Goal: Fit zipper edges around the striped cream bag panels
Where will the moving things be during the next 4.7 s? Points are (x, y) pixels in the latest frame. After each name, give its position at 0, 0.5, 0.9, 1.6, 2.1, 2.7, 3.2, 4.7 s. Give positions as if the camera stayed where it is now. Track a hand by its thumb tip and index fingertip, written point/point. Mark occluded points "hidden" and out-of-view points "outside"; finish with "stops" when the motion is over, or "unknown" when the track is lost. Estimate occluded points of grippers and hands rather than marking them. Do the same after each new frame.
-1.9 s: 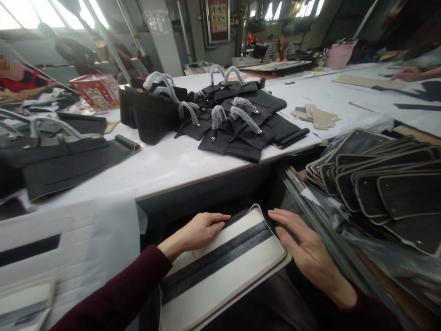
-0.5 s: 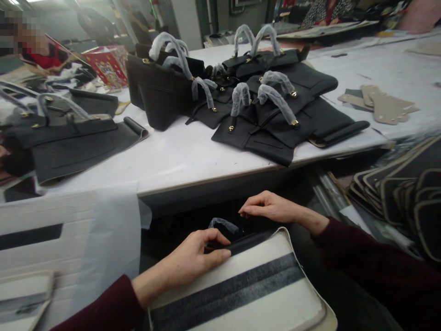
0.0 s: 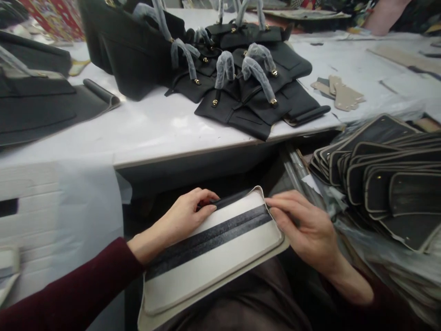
left hand: (215, 206)/(218, 203) (229, 255)/(237, 243) unknown
right hand: (274, 211)/(264, 203) (278, 260)/(274, 257) (274, 270)/(272, 266) (271, 270)/(272, 265) unknown

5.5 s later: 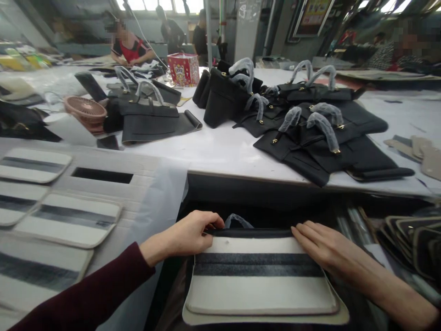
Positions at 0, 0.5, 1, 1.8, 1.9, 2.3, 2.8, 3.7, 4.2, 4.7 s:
black handbag with striped cream base panel: (258, 268) (253, 268) (259, 261) (274, 266) (258, 268) (262, 262) (267, 264) (263, 275) (262, 281) (256, 279)
left hand: (207, 237)/(226, 231) (215, 234)/(228, 232) (220, 231)/(236, 218) (282, 240)/(291, 227) (286, 231)/(288, 223) (288, 232)/(289, 222) (289, 231)/(291, 235) (285, 291)/(313, 250) (284, 293)/(312, 252) (281, 295)/(312, 254)
right hand: (311, 240)/(291, 234) (300, 234)/(298, 241) (303, 231)/(297, 235) (303, 228)/(307, 236) (310, 215)/(307, 226) (341, 261)/(319, 236) (335, 271)/(317, 250) (320, 318)/(310, 311) (319, 322)/(309, 317) (320, 326)/(306, 316)

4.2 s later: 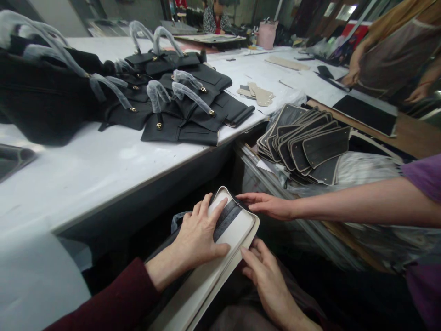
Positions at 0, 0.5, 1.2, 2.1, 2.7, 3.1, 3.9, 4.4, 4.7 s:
black handbag with striped cream base panel: (203, 257) (200, 260) (198, 256) (200, 256) (187, 255) (188, 259) (196, 251) (192, 254) (196, 250)
left hand: (223, 246)/(226, 200) (222, 249)/(226, 201) (222, 248)/(225, 201) (221, 247)/(224, 200) (170, 248)/(174, 226) (132, 277)/(148, 244) (138, 275)/(147, 245) (134, 281)/(144, 247) (136, 279)/(146, 246)
right hand: (241, 244)/(241, 242) (244, 244)/(240, 243) (232, 192)/(220, 179) (254, 254)/(236, 252) (261, 232)/(239, 226) (244, 201)/(228, 196) (213, 199)/(213, 201) (211, 200)/(202, 203) (207, 196)/(210, 200)

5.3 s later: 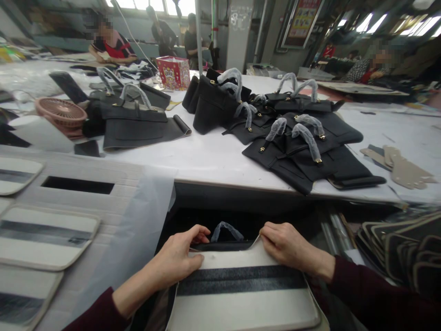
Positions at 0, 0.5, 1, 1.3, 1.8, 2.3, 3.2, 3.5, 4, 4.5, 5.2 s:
black handbag with striped cream base panel: (243, 283) (234, 285) (231, 286) (234, 285) (232, 286) (227, 285) (224, 285) (228, 286) (226, 285) (231, 290) (225, 289)
left hand: (196, 257)/(210, 238) (194, 260)/(207, 236) (194, 260)/(207, 235) (194, 261)/(207, 235) (194, 260)/(207, 234) (196, 261)/(206, 233) (192, 258)/(187, 249) (188, 254)/(192, 247) (195, 256)/(195, 246) (185, 255)/(194, 254) (181, 262)/(186, 261)
right hand: (267, 238)/(268, 245) (258, 250)/(252, 252) (249, 250)/(242, 252) (240, 226)/(238, 229) (227, 236)/(228, 244) (213, 251)/(216, 254) (199, 239)/(201, 247) (194, 251)/(198, 249) (193, 240)/(196, 236) (201, 240)/(206, 247) (199, 235)/(203, 239)

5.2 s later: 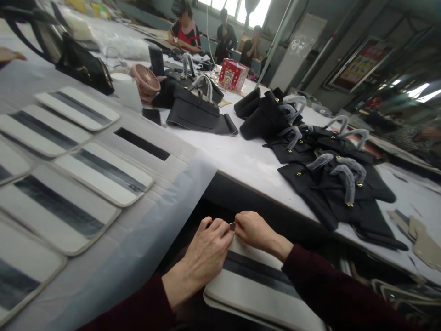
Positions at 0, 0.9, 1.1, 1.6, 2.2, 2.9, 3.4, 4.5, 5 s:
black handbag with striped cream base panel: (262, 278) (270, 282) (271, 281) (270, 280) (270, 276) (269, 277) (269, 278) (266, 278) (261, 276)
left hand: (229, 241)/(231, 242) (235, 243)/(233, 252) (235, 245)/(234, 252) (236, 247)/(234, 254) (234, 245)/(233, 253) (239, 237)/(235, 246) (242, 232)/(236, 239) (244, 239)/(246, 240) (245, 241)/(244, 246)
right hand: (239, 225)/(239, 231) (242, 234)/(244, 241) (241, 233)/(242, 237) (244, 230)/(247, 235) (247, 227)/(246, 232) (261, 235)/(264, 242) (269, 238)/(270, 245) (263, 242)/(259, 240) (272, 250)/(265, 246)

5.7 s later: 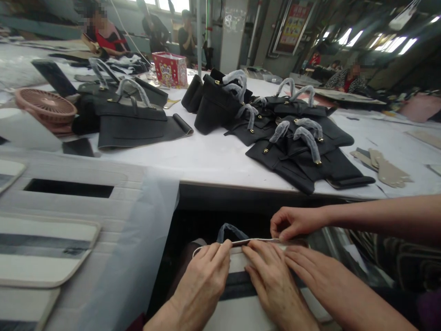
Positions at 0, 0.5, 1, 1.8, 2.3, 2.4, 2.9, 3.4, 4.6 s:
black handbag with striped cream base panel: (252, 285) (255, 280) (255, 277) (254, 277) (258, 277) (257, 280) (256, 279) (256, 277) (254, 286)
left hand: (221, 266)/(232, 252) (221, 266)/(233, 250) (232, 245)/(238, 249) (239, 259)/(243, 256) (239, 262)/(247, 258) (241, 262)/(247, 260) (247, 262)/(251, 261) (243, 267)/(247, 264) (242, 287)/(243, 261)
right hand: (253, 264)/(242, 250) (256, 267)/(246, 249) (256, 274)/(242, 253) (259, 269)/(246, 250) (264, 271)/(247, 251) (264, 268)/(248, 249) (272, 256)/(262, 237) (284, 241)/(283, 237) unknown

